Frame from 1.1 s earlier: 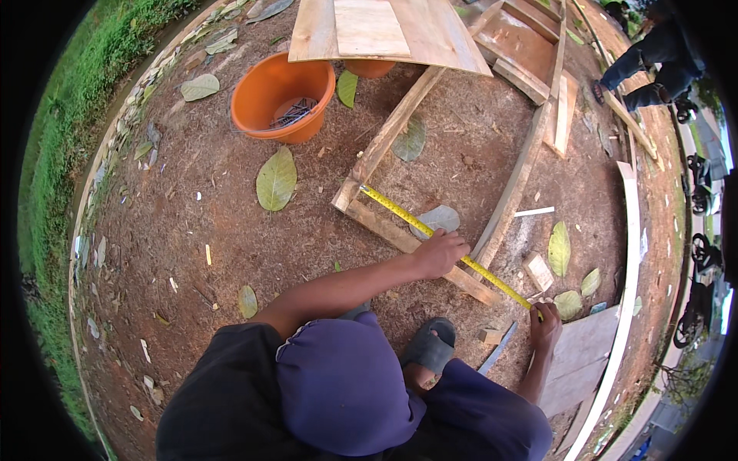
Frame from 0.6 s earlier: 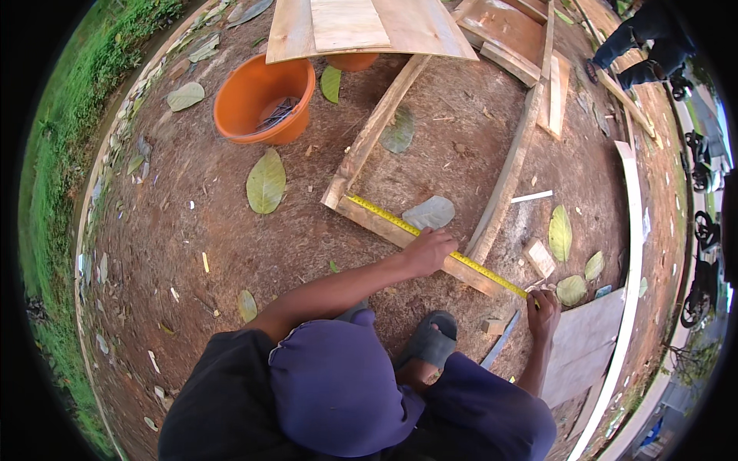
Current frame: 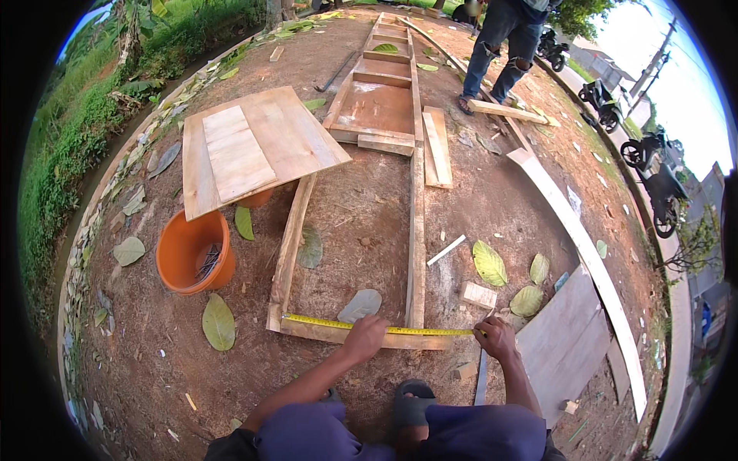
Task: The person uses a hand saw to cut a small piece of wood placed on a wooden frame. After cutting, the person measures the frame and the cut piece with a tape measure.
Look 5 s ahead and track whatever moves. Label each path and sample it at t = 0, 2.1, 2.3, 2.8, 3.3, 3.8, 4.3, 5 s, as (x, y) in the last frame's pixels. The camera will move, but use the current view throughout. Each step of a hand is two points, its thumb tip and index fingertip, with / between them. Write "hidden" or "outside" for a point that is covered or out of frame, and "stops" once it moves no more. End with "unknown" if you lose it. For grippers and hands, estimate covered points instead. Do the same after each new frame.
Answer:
left hand: (383, 330)/(385, 326) (357, 327)/(352, 324) stops

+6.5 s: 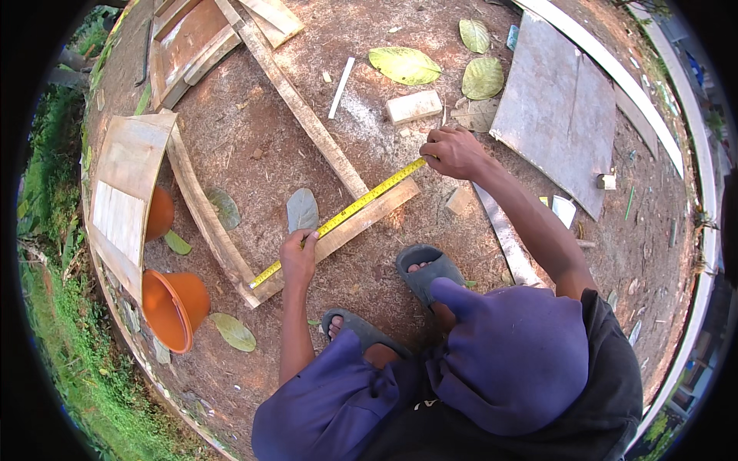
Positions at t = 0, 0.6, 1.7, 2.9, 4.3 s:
left hand: (314, 234)/(311, 233) (313, 233)/(310, 229) (349, 201)/(368, 190) (347, 198)/(367, 188) (339, 222)/(333, 223)

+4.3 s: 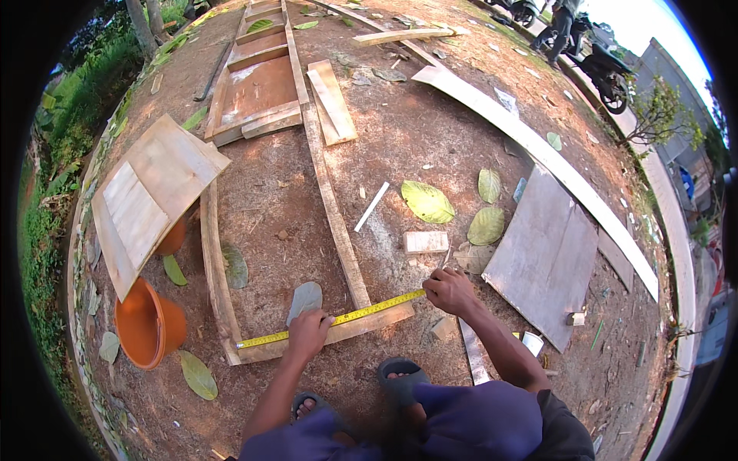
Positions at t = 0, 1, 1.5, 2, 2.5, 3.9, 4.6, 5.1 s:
right hand: (430, 290)/(429, 290) (433, 285)/(432, 282) (434, 285)/(433, 284) (434, 285)/(432, 285) (420, 291)/(418, 289) (418, 291)/(416, 289) (417, 292)/(416, 289) (406, 297)/(403, 286)

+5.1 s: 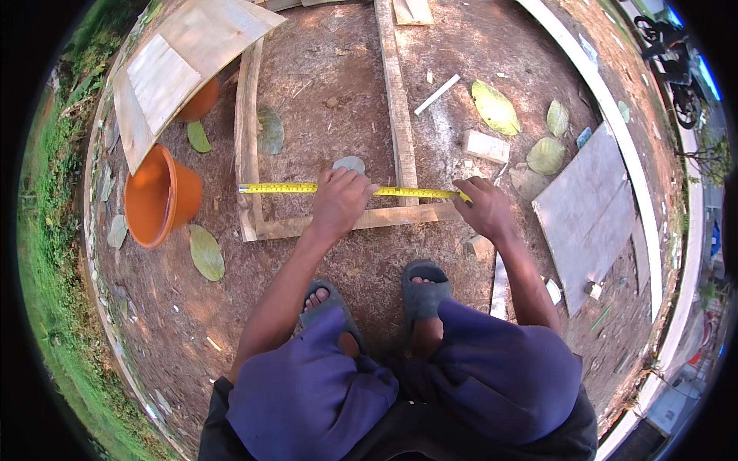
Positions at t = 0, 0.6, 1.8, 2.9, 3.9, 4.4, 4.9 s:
yellow tape measure: (381, 190) (337, 210) (513, 188) (498, 185) (494, 184) (502, 185) (501, 187)
stack of light plywood sheets: (179, 69) (179, 69) (179, 69) (171, 61) (92, 243) (140, 300) (124, 308)
left hand: (374, 189)/(365, 191) (395, 227)/(389, 226) (273, 209)/(269, 203) (170, 83)/(180, 82) (101, 257)/(103, 249) (160, 302)/(167, 287) (124, 212)/(132, 210)
right hand: (457, 197)/(457, 184) (416, 243)/(415, 227) (504, 191)/(514, 175) (489, 186)/(497, 173) (487, 185)/(494, 173) (495, 185)/(502, 173) (495, 187)/(503, 173)

